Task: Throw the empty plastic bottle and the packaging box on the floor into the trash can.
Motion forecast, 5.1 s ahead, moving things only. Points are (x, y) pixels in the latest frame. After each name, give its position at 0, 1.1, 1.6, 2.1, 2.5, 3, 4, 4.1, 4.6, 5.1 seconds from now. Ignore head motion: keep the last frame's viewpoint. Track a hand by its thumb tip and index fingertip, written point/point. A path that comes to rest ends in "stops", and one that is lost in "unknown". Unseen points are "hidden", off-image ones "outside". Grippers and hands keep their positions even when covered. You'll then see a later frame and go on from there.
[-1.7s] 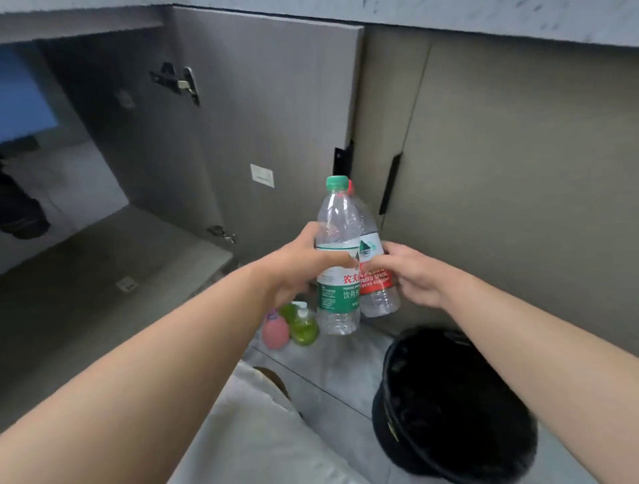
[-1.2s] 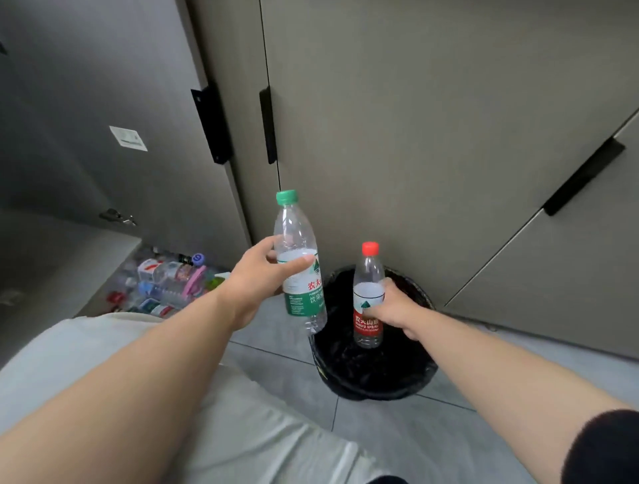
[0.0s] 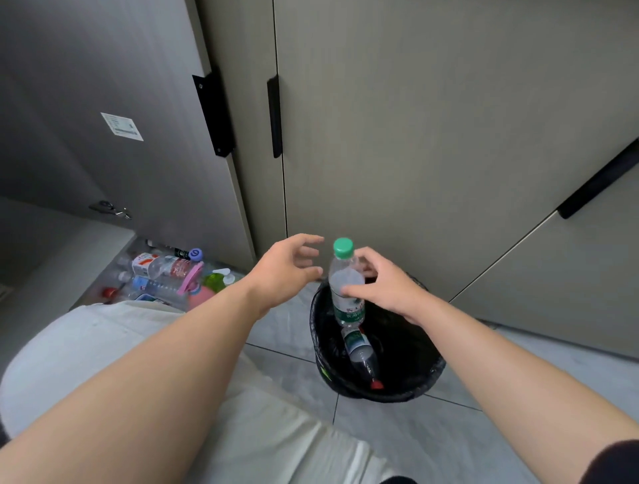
green-capped water bottle: (346, 284) (377, 330) stops
large clear bottle with white and red label: (158, 266) (158, 266) (158, 266) (145, 272) (87, 313) (70, 328) (87, 228) (137, 227) (283, 265) (290, 277)
clear bottle with blue label: (148, 286) (148, 286) (148, 286) (148, 286) (148, 286) (136, 285) (91, 205) (140, 206) (354, 302) (334, 400)
left hand: (318, 270)/(323, 244) (101, 264)/(107, 263) (118, 335)/(121, 304) (129, 343)/(132, 327) (89, 298)/(96, 300) (68, 309)/(68, 312) (125, 218)/(126, 206) (161, 218)/(164, 204) (302, 260)/(295, 251) (303, 283)/(291, 252)
right hand: (340, 292)/(346, 264) (196, 269)/(181, 270) (149, 285)/(155, 256) (139, 288)/(163, 266) (89, 324)/(103, 324) (144, 293)/(157, 275) (152, 224)/(152, 202) (182, 226)/(183, 199) (350, 293)/(357, 271) (350, 313)/(352, 300)

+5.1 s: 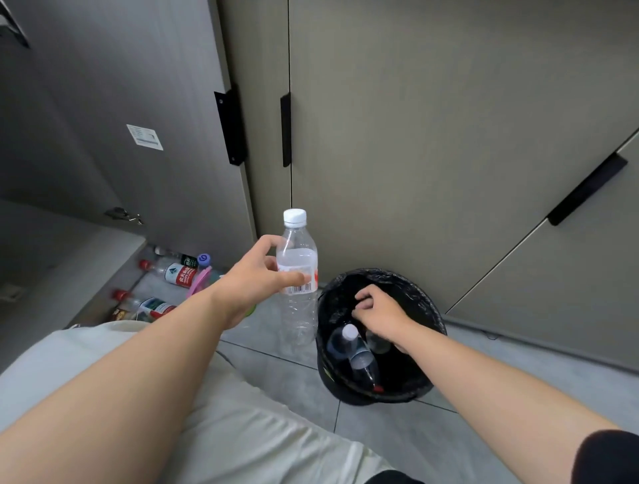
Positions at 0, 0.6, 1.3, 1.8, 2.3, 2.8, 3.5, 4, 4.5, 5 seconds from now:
large clear bottle with white and red label: (298, 274) (330, 270) (361, 304) (358, 332) hidden hidden hidden hidden hidden hidden
red-capped water bottle with landscape label: (150, 306) (150, 306) (150, 306) (150, 306) (150, 306) (144, 306) (154, 306) (154, 301) (128, 266) (166, 213)
red and yellow battery package: (122, 315) (122, 315) (122, 315) (122, 315) (122, 315) (122, 315) (127, 320) (133, 319) (102, 282) (134, 227)
left hand: (309, 281)/(298, 253) (318, 283)/(308, 248) (294, 278)/(293, 270) (216, 242)/(215, 240) (109, 340)/(109, 318) (141, 331)/(118, 315) (126, 316)/(101, 325) (131, 314)/(126, 314) (99, 282)/(89, 277) (125, 232)/(131, 224)
right hand: (352, 315)/(354, 303) (339, 251)/(342, 238) (380, 277)/(387, 279) (305, 264)/(293, 252) (138, 282)/(137, 282) (146, 310)/(152, 296) (148, 319)/(162, 311) (144, 315)/(161, 305) (118, 287)/(136, 260) (133, 222)/(161, 199)

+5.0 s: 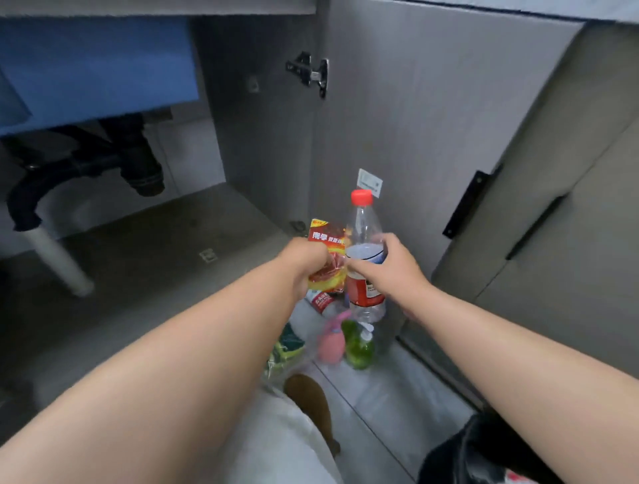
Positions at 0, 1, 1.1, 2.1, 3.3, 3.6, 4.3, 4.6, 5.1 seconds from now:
red-capped water bottle with landscape label: (365, 259) outside stops
red and yellow battery package: (327, 256) (475, 371) (479, 379) (493, 457) hidden hidden hidden hidden hidden
red-capped water bottle with red and white label: (321, 300) (321, 300) (321, 300) (321, 300) (321, 300) (308, 290) (284, 306) (280, 308) (286, 312)
white-capped bottle with dark green label: (323, 282) (323, 282) (323, 282) (323, 282) (323, 282) (323, 282) (305, 299) (299, 295) (246, 327)
left hand: (327, 263)/(334, 257) (503, 390)/(496, 376) (510, 396)/(498, 379) (476, 375)/(471, 376) (274, 309)/(278, 312) (267, 303)/(271, 302) (269, 307)/(263, 303) (278, 291)/(273, 295) (257, 307)/(261, 322)
right hand: (340, 259)/(364, 244) outside (551, 455)/(539, 472) (568, 460)/(542, 446) (316, 291)/(319, 290) (312, 303)/(324, 281) (294, 302)/(313, 291) (287, 295)/(297, 301) (277, 314)/(288, 306)

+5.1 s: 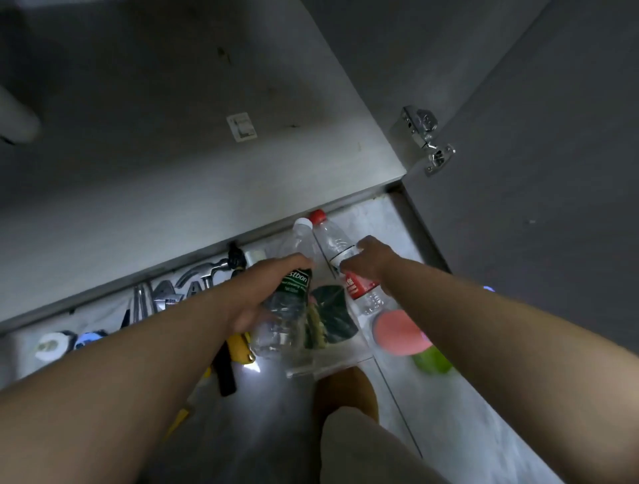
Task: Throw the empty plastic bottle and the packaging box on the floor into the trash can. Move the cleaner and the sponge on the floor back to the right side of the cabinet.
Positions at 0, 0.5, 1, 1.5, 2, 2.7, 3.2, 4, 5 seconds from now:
red-capped water bottle with red and white label: (349, 265) (369, 268) outside hidden outside outside outside hidden hidden
white-capped bottle with dark green label: (289, 287) (289, 308) (442, 186) outside outside outside outside hidden hidden
clear bag of green and yellow sponges: (330, 319) (330, 319) (330, 319) (330, 319) (330, 319) (330, 319) (330, 319) (330, 319) (331, 296)
left hand: (316, 264)/(313, 283) (318, 276)/(320, 310) outside/(622, 155) unknown
right hand: (337, 267)/(354, 253) (347, 245)/(359, 257) outside/(631, 233) unknown

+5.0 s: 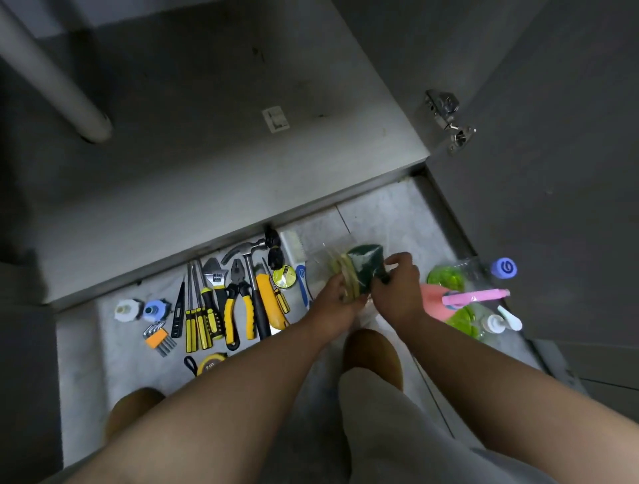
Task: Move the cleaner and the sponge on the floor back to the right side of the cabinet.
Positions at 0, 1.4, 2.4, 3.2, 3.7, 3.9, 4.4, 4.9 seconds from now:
clear bag of green and yellow sponges: (357, 268) (355, 251) stops
pink spray bottle: (439, 301) (437, 324) (415, 301) (438, 223) (432, 224) (433, 223) (434, 227) (432, 218)
green soap bottle with white pump: (471, 322) (465, 326) (405, 191) (412, 189) stops
blue-capped bottle of green cleaner: (469, 274) (469, 274) (469, 274) (461, 280) (458, 273) (447, 260) (449, 258) (453, 255)
left hand: (368, 296)/(358, 275) (450, 304)/(452, 294) (419, 277)/(422, 265) (427, 216)/(435, 202) (392, 289)/(389, 267) (436, 249)/(424, 226) (462, 208)/(446, 205) (419, 218)/(411, 213)
right hand: (377, 281)/(386, 264) (503, 328)/(511, 326) (419, 167)/(416, 173) (489, 281)/(491, 259) (447, 277)/(477, 264) (444, 263)/(472, 258) (439, 259)/(465, 252) (435, 271)/(459, 275)

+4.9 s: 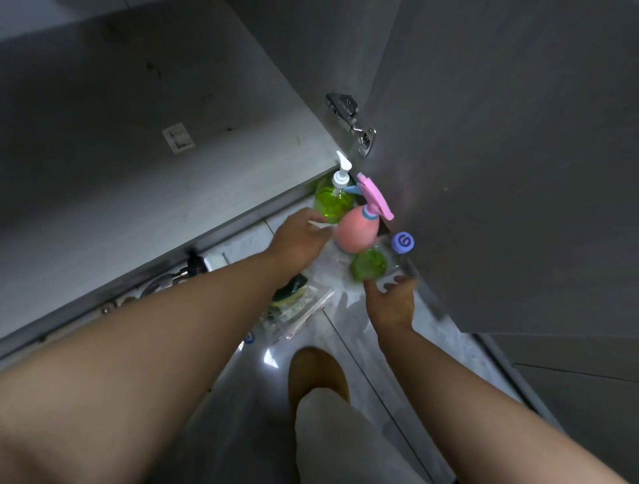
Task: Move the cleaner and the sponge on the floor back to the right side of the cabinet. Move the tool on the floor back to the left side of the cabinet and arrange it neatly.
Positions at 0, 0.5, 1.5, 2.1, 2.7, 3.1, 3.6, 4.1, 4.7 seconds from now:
clear bag of green and yellow sponges: (292, 297) (266, 278) (300, 226) stops
blue and white scrub brush: (217, 263) (217, 263) (217, 263) (217, 263) (245, 296) (275, 282) (265, 256) (263, 262) (263, 262)
small black bundle: (199, 276) (199, 276) (199, 276) (199, 276) (196, 270) (215, 274) (222, 282) (298, 299) (323, 285)
yellow-labelled tape roll: (212, 304) (212, 304) (212, 304) (212, 304) (212, 304) (226, 310) (239, 318) (271, 338) (276, 317)
left hand: (336, 226)/(331, 221) (287, 286)/(273, 285) (243, 282)/(246, 272) (43, 348)/(66, 335) (214, 310)/(216, 278) (220, 319)/(222, 293) (238, 331)/(238, 303) (261, 356)/(281, 326) (284, 335)/(281, 305)
right hand: (365, 276)/(391, 277) (288, 293)/(282, 303) (294, 288)/(303, 300) (204, 292)/(220, 292) (247, 334)/(260, 322) (276, 316)/(293, 309) (284, 281)/(287, 276) (298, 302)/(293, 309) (273, 309)/(275, 315)

